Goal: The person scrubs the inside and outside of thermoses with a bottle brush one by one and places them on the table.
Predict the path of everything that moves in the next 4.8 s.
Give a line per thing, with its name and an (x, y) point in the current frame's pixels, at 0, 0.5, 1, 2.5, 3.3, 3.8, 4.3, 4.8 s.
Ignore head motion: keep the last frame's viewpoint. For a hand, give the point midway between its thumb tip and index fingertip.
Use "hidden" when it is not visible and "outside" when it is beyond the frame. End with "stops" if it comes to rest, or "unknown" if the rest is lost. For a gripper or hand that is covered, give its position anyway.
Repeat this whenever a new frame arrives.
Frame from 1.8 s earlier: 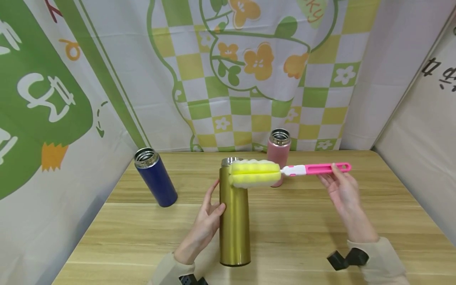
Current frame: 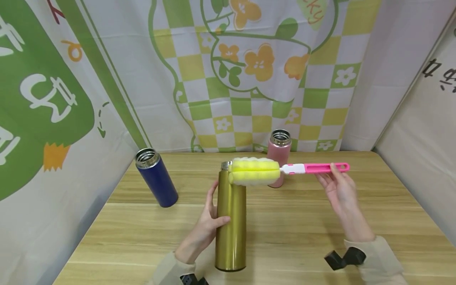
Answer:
gold thermos: (232, 218) (231, 224) (237, 222) (226, 205) (231, 217) (232, 214) stops
bottle brush with pink handle and yellow sponge: (289, 169) (289, 171) (287, 170) (290, 207) (291, 172) (290, 172) (288, 170) (293, 166)
left hand: (218, 195) (220, 197) (222, 196) (208, 185) (215, 193) (219, 190) stops
right hand: (322, 165) (322, 165) (321, 164) (311, 181) (320, 165) (320, 166) (319, 165) (322, 165)

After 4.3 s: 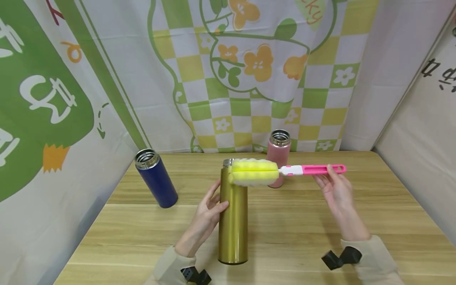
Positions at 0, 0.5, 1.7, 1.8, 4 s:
gold thermos: (234, 212) (234, 212) (225, 204) (226, 206) (203, 178)
bottle brush with pink handle and yellow sponge: (288, 170) (292, 166) (288, 202) (286, 199) (298, 202)
left hand: (218, 190) (221, 190) (211, 185) (211, 186) (183, 165)
right hand: (318, 166) (322, 165) (308, 180) (309, 178) (324, 181)

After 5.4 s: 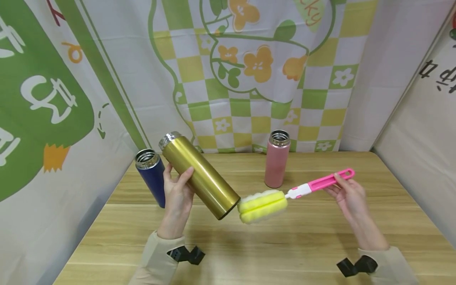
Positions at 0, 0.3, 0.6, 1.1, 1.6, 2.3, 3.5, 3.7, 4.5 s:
gold thermos: (200, 176) (205, 176) (208, 176) (209, 180) (204, 178) (208, 171) (206, 177) (205, 178) (204, 181)
bottle brush with pink handle and yellow sponge: hidden (289, 197) (285, 199) (291, 200) (304, 196) (323, 191) (341, 190) (341, 189) (349, 187)
left hand: (178, 163) (182, 162) (186, 164) (188, 166) (185, 167) (194, 163) (196, 169) (195, 169) (193, 175)

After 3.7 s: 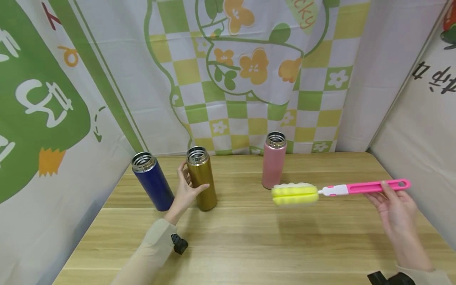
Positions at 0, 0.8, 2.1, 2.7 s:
bottle brush with pink handle and yellow sponge: (337, 190) (345, 187) hidden (365, 157)
left hand: (192, 172) (190, 177) (250, 163) (262, 156)
right hand: (372, 182) (382, 182) unknown

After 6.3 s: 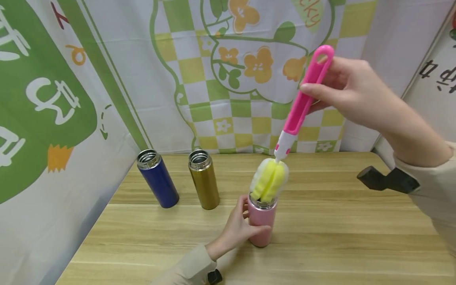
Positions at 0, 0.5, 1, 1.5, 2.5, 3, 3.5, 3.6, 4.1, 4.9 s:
bottle brush with pink handle and yellow sponge: (287, 140) (274, 149) (264, 161) (261, 174) (264, 186) (267, 174) (271, 161) (272, 157) (270, 155) (263, 170)
right hand: (295, 93) (270, 107) (249, 121) (246, 141) (256, 154) (260, 139) (268, 120) (269, 116) (266, 113) (255, 134)

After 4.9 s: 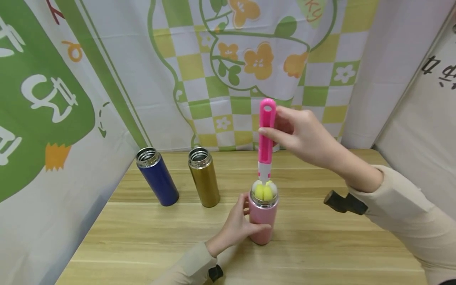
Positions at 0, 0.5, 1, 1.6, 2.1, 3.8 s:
pink thermos: (262, 216) (254, 212) (245, 206) (242, 205) (234, 206) (207, 213)
bottle brush with pink handle and yellow sponge: (264, 169) (278, 170) (277, 179) (276, 189) (286, 185) hidden
left hand: (256, 208) (251, 207) (244, 204) (243, 204) (235, 203) (212, 208)
right hand: (256, 133) (285, 132) unknown

